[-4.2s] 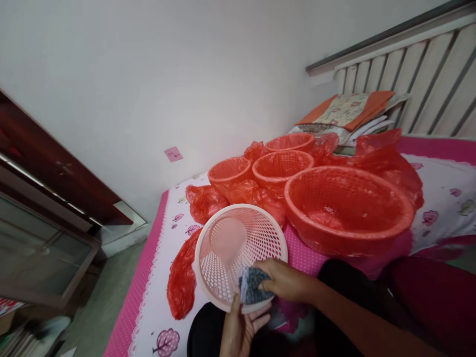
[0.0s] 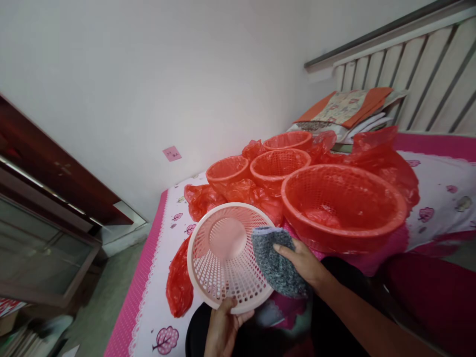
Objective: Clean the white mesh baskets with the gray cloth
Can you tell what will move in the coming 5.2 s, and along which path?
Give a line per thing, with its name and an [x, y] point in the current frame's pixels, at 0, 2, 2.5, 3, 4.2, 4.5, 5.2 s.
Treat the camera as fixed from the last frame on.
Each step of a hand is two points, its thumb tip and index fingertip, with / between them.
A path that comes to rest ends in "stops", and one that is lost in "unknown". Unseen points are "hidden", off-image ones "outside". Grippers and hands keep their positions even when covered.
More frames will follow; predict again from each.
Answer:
gray cloth: [277, 262] [234, 281] [246, 289] hidden hidden [235, 282] [242, 249]
left hand: [238, 298]/[234, 284] [239, 301]/[237, 289] [236, 289]/[239, 288] [244, 292]/[243, 281] [223, 280]/[228, 278] [234, 282]/[238, 276] [239, 299]/[237, 289]
right hand: [270, 244]/[266, 242] [247, 290]/[237, 290] [260, 295]/[247, 300] unknown

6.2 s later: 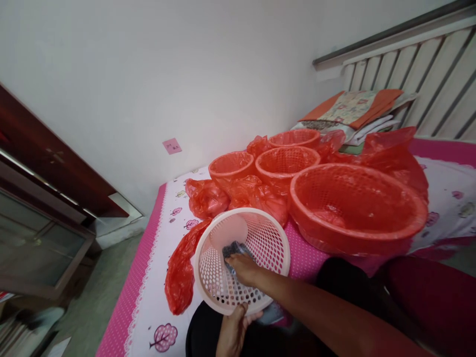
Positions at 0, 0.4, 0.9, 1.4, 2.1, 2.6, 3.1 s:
gray cloth: [236, 255] [235, 271] [259, 289] [253, 285] [235, 250] [234, 274] [262, 283]
right hand: [238, 274]/[225, 263] [241, 300]/[225, 279] [262, 315]/[253, 306] [262, 315]/[251, 306] [240, 260]/[232, 253] [245, 298]/[228, 278] [263, 292]/[259, 293]

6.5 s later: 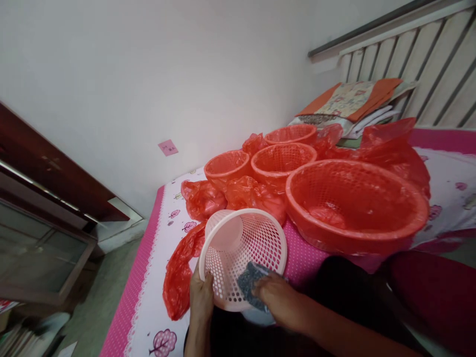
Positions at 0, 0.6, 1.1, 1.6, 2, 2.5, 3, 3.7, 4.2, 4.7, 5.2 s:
white mesh basket: [240, 255] [242, 255] [244, 256] [244, 256] [242, 261] [248, 255] [246, 253] [246, 254] [246, 255] [248, 256] [250, 259]
gray cloth: [254, 284] [229, 249] [236, 260] [250, 286] [256, 246] [236, 248] [243, 264] [268, 300] [255, 239] [246, 245] [262, 278]
left hand: [211, 269]/[209, 254] [215, 271]/[212, 254] [217, 272]/[216, 253] [217, 271]/[216, 252] [211, 265]/[214, 242] [224, 239]/[221, 221] [223, 235]/[224, 223] [218, 246]/[224, 221] [218, 247]/[225, 223] [220, 253]/[227, 226] [225, 260]/[235, 231]
right hand: [256, 296]/[249, 299] [237, 260]/[224, 253] [246, 276]/[230, 263] [263, 314]/[241, 292] [263, 261]/[246, 240] [241, 263]/[229, 252] [253, 287]/[234, 269] [275, 307]/[259, 289] [263, 253]/[248, 235] [253, 256]/[242, 252] [270, 296]/[255, 287]

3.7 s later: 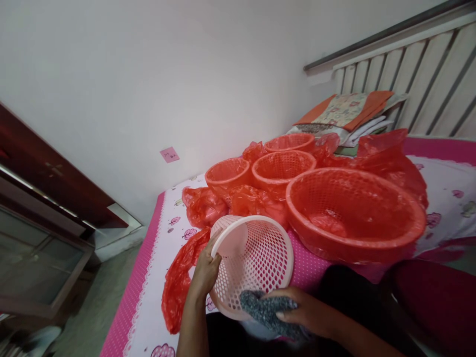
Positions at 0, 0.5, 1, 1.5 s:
gray cloth: [271, 312] [256, 247] [248, 253] [265, 289]
left hand: [219, 254]/[226, 229] [220, 256]/[227, 231] [222, 262]/[229, 234] [227, 269]/[236, 239]
right hand: [278, 319]/[262, 301] [265, 262]/[249, 244] [255, 265]/[243, 261] [273, 308]/[257, 298]

